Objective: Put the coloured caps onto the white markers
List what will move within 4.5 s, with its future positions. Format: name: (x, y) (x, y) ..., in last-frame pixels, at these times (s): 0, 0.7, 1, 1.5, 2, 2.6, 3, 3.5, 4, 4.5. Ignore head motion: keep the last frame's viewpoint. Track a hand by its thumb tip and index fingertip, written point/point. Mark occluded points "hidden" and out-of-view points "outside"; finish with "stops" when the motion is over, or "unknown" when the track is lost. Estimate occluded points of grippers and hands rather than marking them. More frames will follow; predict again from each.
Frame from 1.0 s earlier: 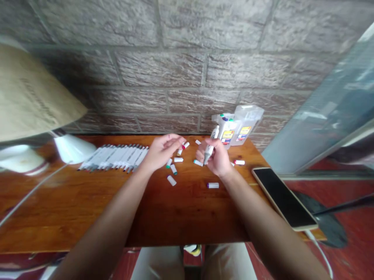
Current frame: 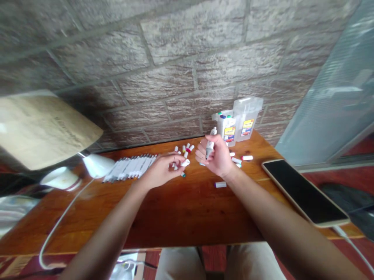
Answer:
white marker with purple tip: (210, 144) (211, 139) (212, 139) (210, 142) (218, 139) (223, 134) (214, 139) (217, 138) (212, 139) (211, 142)
white cap with purple end: (185, 163) (188, 156) (187, 156) (185, 156) (186, 156) (184, 155) (186, 157) (185, 153) (185, 155) (186, 158)
left hand: (185, 168)/(187, 164) (194, 160)/(191, 159) (192, 158)/(192, 156) (192, 158)/(192, 156) (192, 159)/(191, 156) (190, 157)/(188, 154) (193, 160)/(190, 157) (190, 158)/(191, 153) (192, 160)/(192, 154) (193, 160)/(192, 157)
right hand: (204, 136)/(214, 150) (201, 132)/(213, 151) (196, 137)/(211, 153) (193, 143)/(208, 158) (203, 138)/(216, 154) (210, 130)/(222, 149) (204, 134)/(217, 152) (208, 131)/(221, 148) (203, 136)/(217, 152) (195, 140)/(212, 155)

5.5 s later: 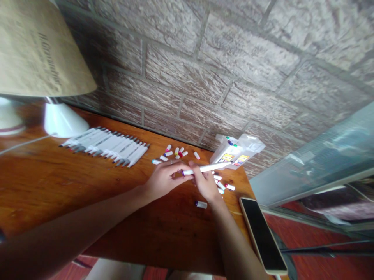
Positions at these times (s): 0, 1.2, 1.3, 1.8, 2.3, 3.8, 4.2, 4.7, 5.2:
white marker with purple tip: (209, 167) (211, 158) (208, 157) (206, 156) (213, 150) (196, 159) (187, 163) (178, 155) (182, 163)
white cap with purple end: (187, 173) (189, 166) (188, 164) (192, 164) (200, 165) (196, 174) (190, 183) (178, 174) (174, 183)
left hand: (192, 175)/(190, 174) (191, 170)/(190, 171) (190, 168)/(191, 168) (189, 168)/(193, 163) (186, 162)/(186, 168) (172, 147)/(180, 165) (190, 161)/(194, 164) (182, 150)/(183, 155) (189, 159)/(188, 160)
right hand: (187, 161)/(193, 177) (193, 158)/(188, 164) (193, 158)/(187, 161) (195, 156)/(192, 153) (201, 154)/(203, 157) (198, 155)/(190, 160) (188, 160)/(184, 172) (224, 182)/(222, 174) (275, 231)/(265, 226)

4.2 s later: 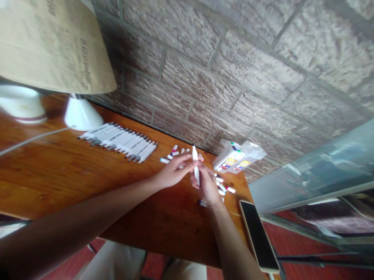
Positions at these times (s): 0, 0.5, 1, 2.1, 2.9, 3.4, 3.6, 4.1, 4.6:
white marker with purple tip: (196, 163) (188, 155) (191, 162) (189, 161) (197, 170) (197, 168) (197, 167) stops
white cap with purple end: (198, 181) (187, 172) (183, 181) (180, 177) hidden hidden hidden hidden hidden
white cap with purple end: (203, 203) (203, 203) (203, 203) (219, 145) (217, 157) (213, 156) (212, 156) (210, 156) (209, 157)
left hand: (200, 161)/(201, 164) (194, 151)/(192, 155) (199, 160)/(195, 160) (199, 157)/(196, 162) (205, 170)/(198, 176) (203, 167)/(199, 175) (203, 167)/(198, 175) (201, 167)/(195, 175) (199, 169)/(194, 175)
right hand: (198, 160)/(192, 171) (229, 184)/(226, 176) (271, 231)/(262, 227) (218, 148)/(215, 145) (219, 154)/(216, 159) (218, 155)/(215, 152) (216, 156)/(217, 149) (215, 155)/(213, 151) (208, 158)/(208, 153)

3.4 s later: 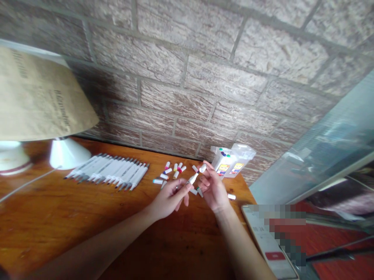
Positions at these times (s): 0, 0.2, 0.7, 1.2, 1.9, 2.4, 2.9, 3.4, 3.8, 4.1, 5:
white marker with purple tip: (188, 185) (188, 183) (187, 182) (186, 182) (187, 182) (187, 182) (192, 177) (203, 188) (209, 190) stops
white cap with purple end: hidden hidden hidden hidden (178, 188) (177, 188) (181, 189) (193, 197) (200, 199) (199, 199) hidden
white cap with purple end: (203, 169) (201, 169) (199, 169) (197, 171) (198, 175) (197, 175) (202, 167) (214, 179) (219, 182) stops
left hand: (193, 184)/(192, 191) (192, 183)/(191, 191) (191, 183)/(189, 192) (190, 186)/(188, 191) (188, 185)/(187, 184) (188, 185)/(187, 186) (190, 186)/(188, 191) (198, 198)/(191, 201) (198, 199)/(193, 207) (199, 203)/(190, 215) (198, 202)/(191, 207)
right hand: (206, 167)/(205, 163) (205, 169)/(205, 161) (203, 168)/(201, 163) (197, 173)/(197, 166) (193, 176)/(196, 174) (185, 184)/(188, 177) (199, 174)/(196, 169) (214, 169)/(204, 173) (220, 170)/(211, 172) (221, 172)/(212, 172) (224, 173)/(210, 181)

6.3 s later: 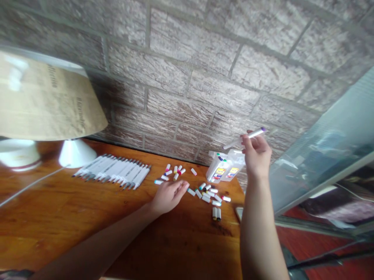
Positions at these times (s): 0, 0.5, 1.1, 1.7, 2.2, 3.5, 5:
white marker with purple tip: (244, 138) (232, 152) (225, 159) (221, 162) hidden hidden hidden
white cap with purple end: (259, 131) (237, 144) (229, 155) (225, 157) (223, 159) (223, 159) hidden
left hand: (186, 185)/(187, 189) (185, 183)/(187, 188) (184, 183)/(186, 188) (184, 183)/(184, 189) (185, 183)/(185, 189) (173, 171)/(171, 180) (183, 180)/(182, 179)
right hand: (243, 135)/(245, 134) (230, 148)/(230, 150) (224, 157)/(224, 156) (224, 158)/(221, 157) (224, 150)/(223, 150) (196, 170)/(193, 172) (186, 183)/(178, 179)

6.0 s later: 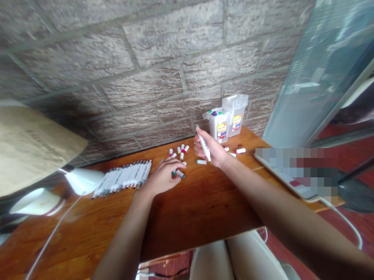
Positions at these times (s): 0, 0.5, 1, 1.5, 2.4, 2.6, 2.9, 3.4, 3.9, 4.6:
white marker with yellow tip: (204, 145) (204, 147) (208, 143) (212, 142) (201, 146) (200, 144) (202, 132) (198, 133) (196, 136) (204, 131)
white cap with green end: (180, 174) (187, 169) stops
left hand: (177, 173)/(186, 168) (187, 171)/(192, 169) (187, 164)/(186, 164) (178, 162)/(176, 163) (182, 155)/(179, 152) (184, 156)/(180, 153) stops
right hand: (194, 123)/(200, 140) (191, 130)/(202, 148) (198, 125)/(208, 141) (204, 120)/(212, 139) (192, 131)/(188, 142) (191, 129)/(197, 132) (203, 125)/(199, 127) (190, 132)/(194, 144) (184, 142)/(188, 149) (196, 130)/(199, 141)

